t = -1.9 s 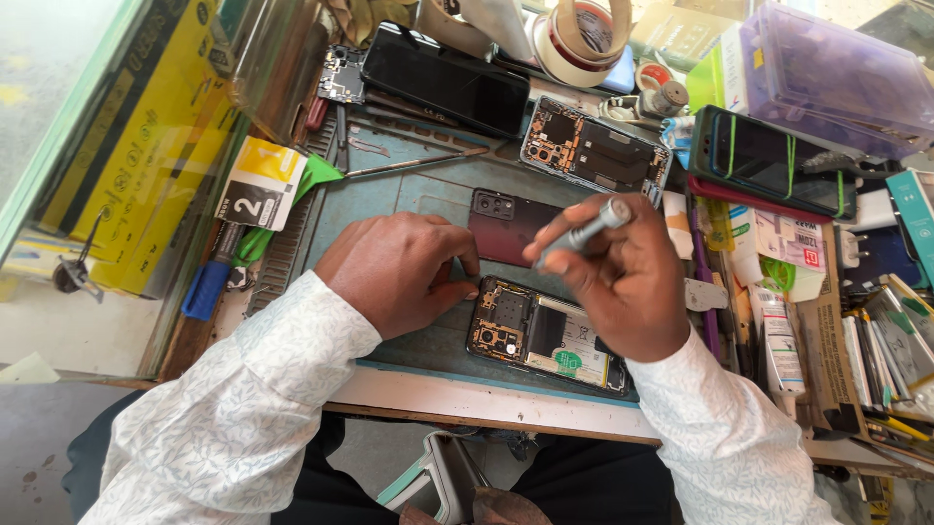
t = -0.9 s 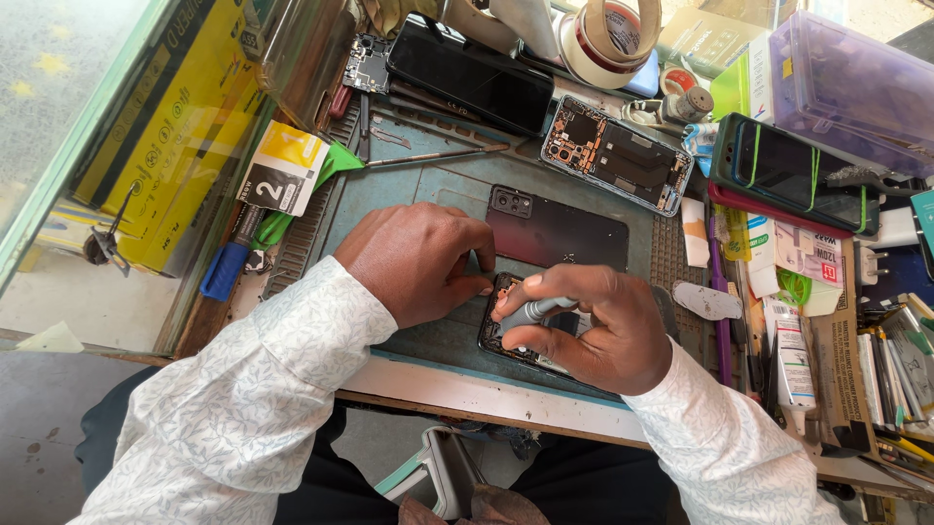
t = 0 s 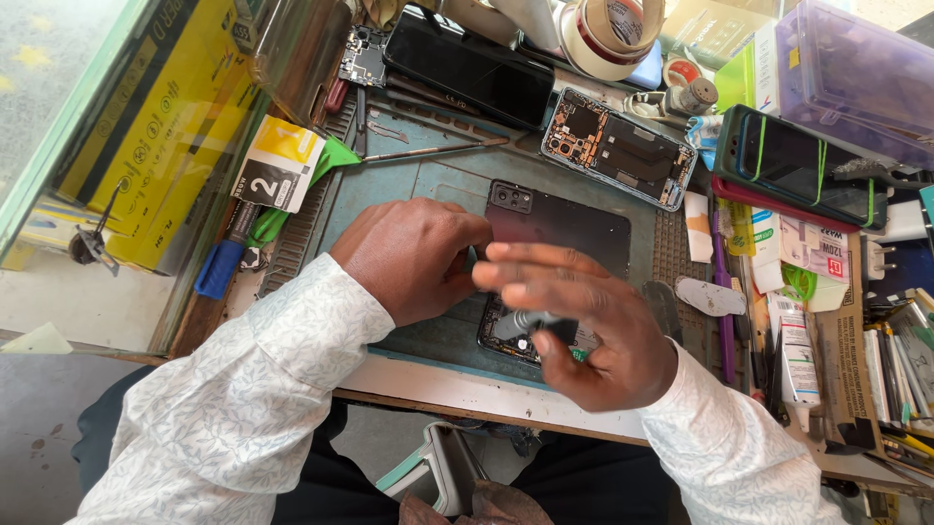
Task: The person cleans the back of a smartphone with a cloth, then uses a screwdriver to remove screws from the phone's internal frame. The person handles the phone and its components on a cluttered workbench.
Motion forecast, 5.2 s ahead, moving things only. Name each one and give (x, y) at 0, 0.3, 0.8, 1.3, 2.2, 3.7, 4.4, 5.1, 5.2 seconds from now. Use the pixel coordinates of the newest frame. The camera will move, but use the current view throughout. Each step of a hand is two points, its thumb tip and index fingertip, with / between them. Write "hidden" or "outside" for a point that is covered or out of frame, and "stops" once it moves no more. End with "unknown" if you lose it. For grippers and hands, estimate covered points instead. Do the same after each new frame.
grey precision screwdriver: (521, 319) (523, 317) (526, 316) (527, 313) (530, 310) (531, 302) (647, 196) (645, 194) (641, 202)
right hand: (534, 328)/(511, 296) (523, 331)/(515, 290) (529, 326)/(513, 283) (528, 327)/(517, 279) (539, 317)/(521, 273) (521, 328)/(527, 240) (633, 201)/(646, 180) (627, 197)/(641, 180) (620, 214)/(634, 191)

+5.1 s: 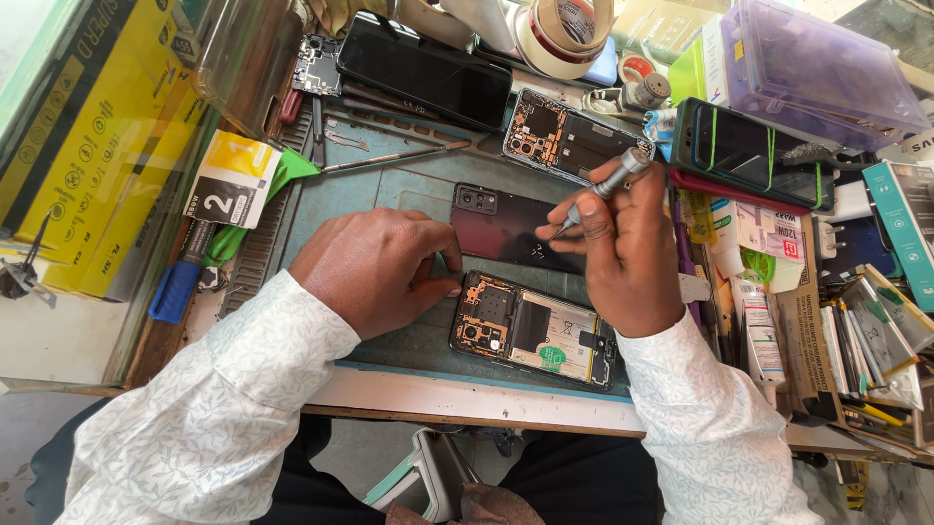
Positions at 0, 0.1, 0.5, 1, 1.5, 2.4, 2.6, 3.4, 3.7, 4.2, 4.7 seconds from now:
grey precision screwdriver: (601, 190) (598, 197) (509, 302) (497, 311) (507, 334) (509, 332) (504, 327) stops
right hand: (584, 194)/(598, 176) (577, 210)/(591, 187) (497, 343)/(504, 241) (484, 355)/(482, 273) (481, 375)/(511, 312) (491, 353)/(487, 323) (512, 332)/(491, 313) (517, 321)/(490, 301) (524, 321)/(488, 299) (515, 322)/(483, 300) (517, 316)/(484, 293)

